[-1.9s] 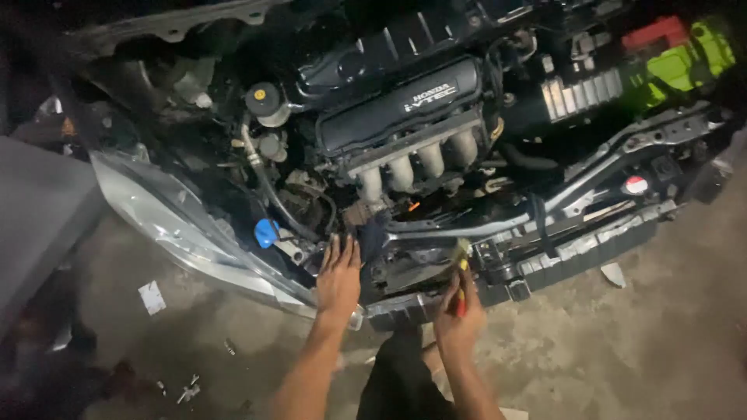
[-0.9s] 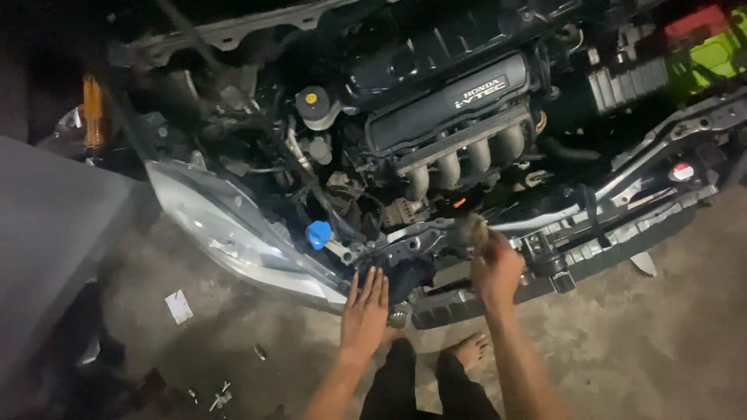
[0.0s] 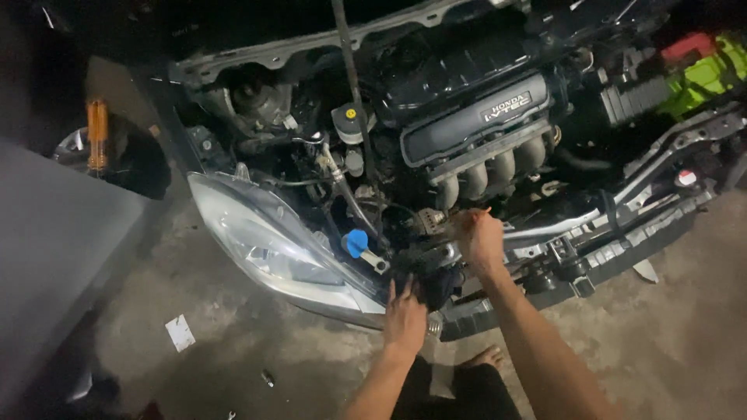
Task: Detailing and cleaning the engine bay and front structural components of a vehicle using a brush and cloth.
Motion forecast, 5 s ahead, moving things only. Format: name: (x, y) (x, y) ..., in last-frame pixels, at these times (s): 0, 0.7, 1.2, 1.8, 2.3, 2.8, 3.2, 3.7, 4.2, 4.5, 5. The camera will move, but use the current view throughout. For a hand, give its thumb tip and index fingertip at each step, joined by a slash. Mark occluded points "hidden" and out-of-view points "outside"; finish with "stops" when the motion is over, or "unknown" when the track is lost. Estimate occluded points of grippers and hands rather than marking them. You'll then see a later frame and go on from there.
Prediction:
yellow paintbrush with red tip: (469, 220) (439, 269) (469, 285) (483, 283) (449, 301) (476, 268) (427, 280) (440, 255) (504, 287) (550, 300) (573, 253)
dark navy cloth: (425, 281) (417, 290) (380, 259) (397, 270) (400, 269) (393, 270) (384, 268) (392, 270) (467, 239) (449, 248) (449, 238)
left hand: (424, 310)/(425, 294) (411, 308)/(417, 313) (373, 283)/(372, 267) (384, 288)/(384, 270) (389, 290)/(389, 275) (384, 289)/(386, 278) (379, 290)/(380, 288) (387, 293)/(383, 283) (463, 258)/(469, 236) (448, 272)/(443, 244) (448, 255)/(440, 238)
right hand: (471, 227)/(468, 227) (447, 279)/(432, 266) (468, 297)/(466, 284) (478, 292)/(479, 283) (456, 295)/(451, 295) (475, 275)/(472, 269) (431, 287)/(426, 277) (434, 258)/(433, 251) (508, 297)/(502, 287) (559, 302)/(549, 294) (588, 257)/(577, 249)

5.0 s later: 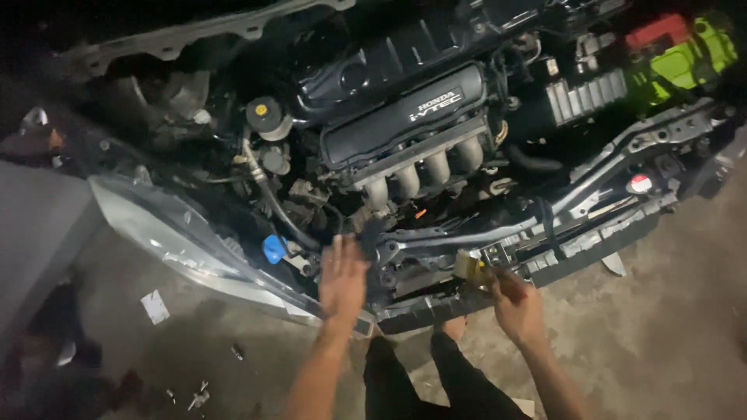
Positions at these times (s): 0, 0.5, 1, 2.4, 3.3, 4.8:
yellow paintbrush with red tip: (482, 274) (475, 285) (479, 282) (388, 299) (314, 287) (403, 325)
dark navy cloth: (366, 247) (376, 251) (356, 256) (302, 290) (248, 303) (352, 254)
left hand: (364, 266)/(357, 247) (380, 257)/(370, 258) (359, 266)/(352, 256) (305, 306)/(300, 293) (242, 324)/(242, 312) (349, 274)/(351, 250)
right hand: (493, 281)/(487, 270) (481, 285)/(480, 283) (489, 279)/(486, 277) (387, 321)/(389, 308) (308, 301)/(310, 304) (408, 325)/(410, 319)

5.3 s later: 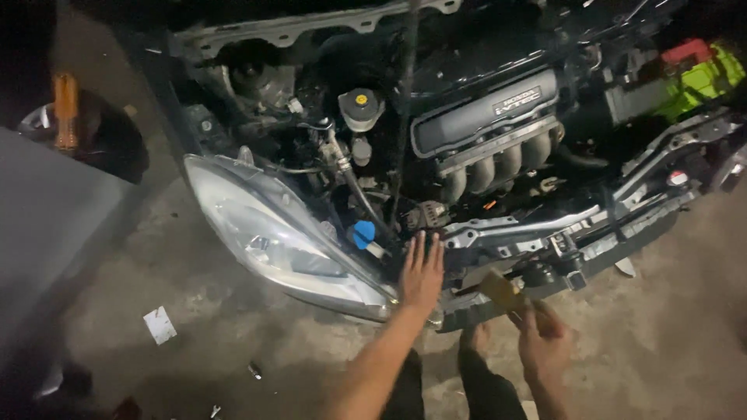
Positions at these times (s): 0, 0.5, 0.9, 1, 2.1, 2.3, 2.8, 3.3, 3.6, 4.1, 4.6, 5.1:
yellow paintbrush with red tip: (516, 303) (472, 348) (379, 404) (350, 407) (288, 337) (298, 333) (293, 333) (284, 333) (275, 326) (276, 320) (270, 324) (260, 324)
dark navy cloth: (419, 257) (383, 371) (315, 373) (293, 369) (253, 280) (253, 282) (265, 279) (272, 295) (262, 292) (264, 279) (254, 274) (255, 273)
left hand: (441, 271)/(442, 242) (373, 391)/(372, 368) (310, 379)/(305, 372) (290, 377)/(279, 365) (237, 288)/(250, 280) (240, 290)/(252, 280) (255, 269)/(257, 276) (266, 301)/(262, 297) (260, 297)/(255, 287) (263, 289)/(260, 277) (252, 283)/(246, 269) (258, 287)/(251, 271)
right hand: (526, 303)/(526, 299) (483, 360)/(479, 346) (378, 405)/(385, 396) (344, 408)/(348, 394) (287, 339)/(293, 333) (299, 334)/(303, 331) (292, 333)/(297, 327) (281, 335)/(283, 329) (271, 326)/(272, 321) (273, 322)/(277, 315) (266, 328)/(271, 320) (258, 323)/(259, 319)

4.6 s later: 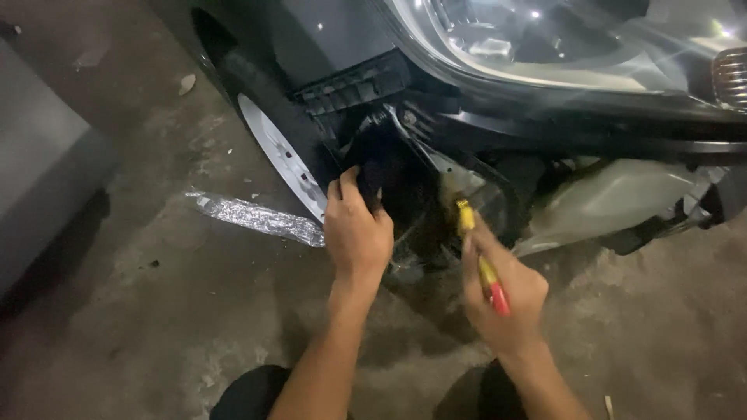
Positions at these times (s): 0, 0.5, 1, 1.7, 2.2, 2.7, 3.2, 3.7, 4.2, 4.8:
yellow paintbrush with red tip: (475, 241) (463, 232) (440, 205) (530, 256) (544, 260) (514, 255) (550, 250) (509, 253) (510, 260) (492, 284)
dark navy cloth: (377, 175) (379, 173) (377, 164) (424, 185) (437, 183) (450, 192) (451, 187) (445, 191) (417, 189) (412, 182)
left hand: (373, 203)/(359, 170) (388, 210)/(370, 171) (376, 201)/(360, 169) (434, 200)/(416, 179) (450, 203)/(430, 185) (461, 211)/(445, 191) (462, 211)/(446, 190) (457, 212)/(436, 185) (418, 209)/(402, 176) (415, 206)/(395, 174)
right hand: (471, 255)/(470, 236) (458, 230)/(456, 217) (439, 225)/(441, 202) (521, 264)/(524, 250) (532, 274)/(533, 258) (516, 284)/(511, 253) (538, 269)/(544, 249) (509, 263)/(512, 237) (505, 280)/(510, 254) (488, 323)/(489, 286)

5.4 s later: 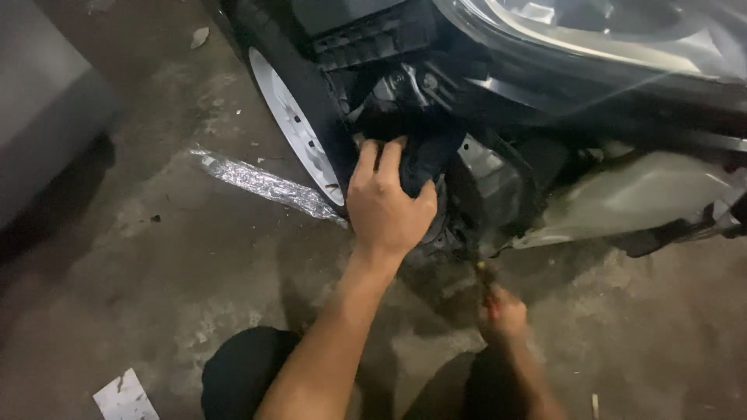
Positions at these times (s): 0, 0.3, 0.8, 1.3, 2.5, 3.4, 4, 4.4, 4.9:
yellow paintbrush with red tip: (484, 278) (469, 274) (482, 281) (468, 259) (421, 159) (470, 238) (473, 255) (459, 245) (420, 152)
dark navy cloth: (425, 157) (431, 161) (431, 157) (432, 151) (359, 124) (364, 152) (390, 157) (352, 144) (338, 137)
left hand: (423, 181)/(408, 141) (425, 182)/(412, 146) (433, 181)/(412, 140) (430, 181)/(413, 144) (353, 150)/(343, 124) (362, 180)/(346, 153) (378, 180)/(360, 152) (356, 171)/(334, 144) (342, 164)/(313, 140)
right hand: (489, 295)/(497, 296) (467, 302)/(469, 301) (467, 304)/(469, 295) (467, 306)/(468, 277) (437, 202)/(417, 161) (466, 295)/(469, 265) (478, 304)/(475, 277) (452, 275)/(458, 261) (400, 181)/(396, 158)

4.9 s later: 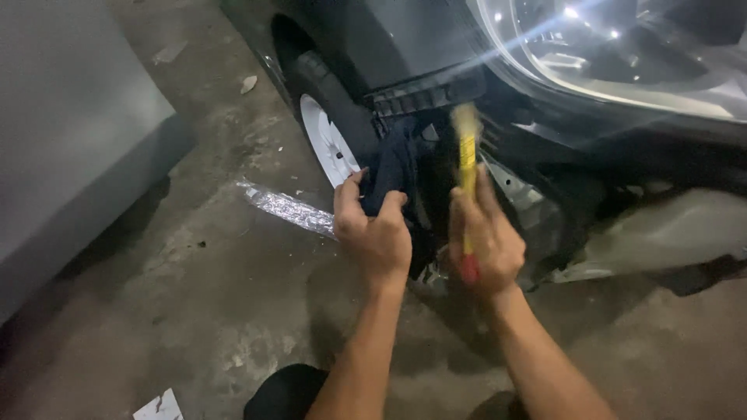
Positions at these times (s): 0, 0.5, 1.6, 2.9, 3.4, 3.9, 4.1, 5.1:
yellow paintbrush with red tip: (468, 187) (438, 195) (441, 223) (444, 255) (456, 351) (502, 350) (496, 347) hidden
dark navy cloth: (393, 173) (375, 175) (388, 174) (398, 179) (418, 177) (419, 180) (432, 199) (505, 194)
left hand: (397, 196)/(371, 175) (382, 193)/(354, 172) (388, 193)/(361, 174) (403, 194)/(377, 172) (423, 186)/(423, 156) (422, 199)/(436, 176) (437, 215)/(451, 190) (544, 198)/(515, 164)
right hand: (448, 212)/(446, 192) (430, 220)/(430, 192) (466, 266)/(462, 262) (460, 298)/(453, 279) (464, 374)/(455, 349) (502, 367)/(495, 350) (497, 362)/(489, 350) unknown

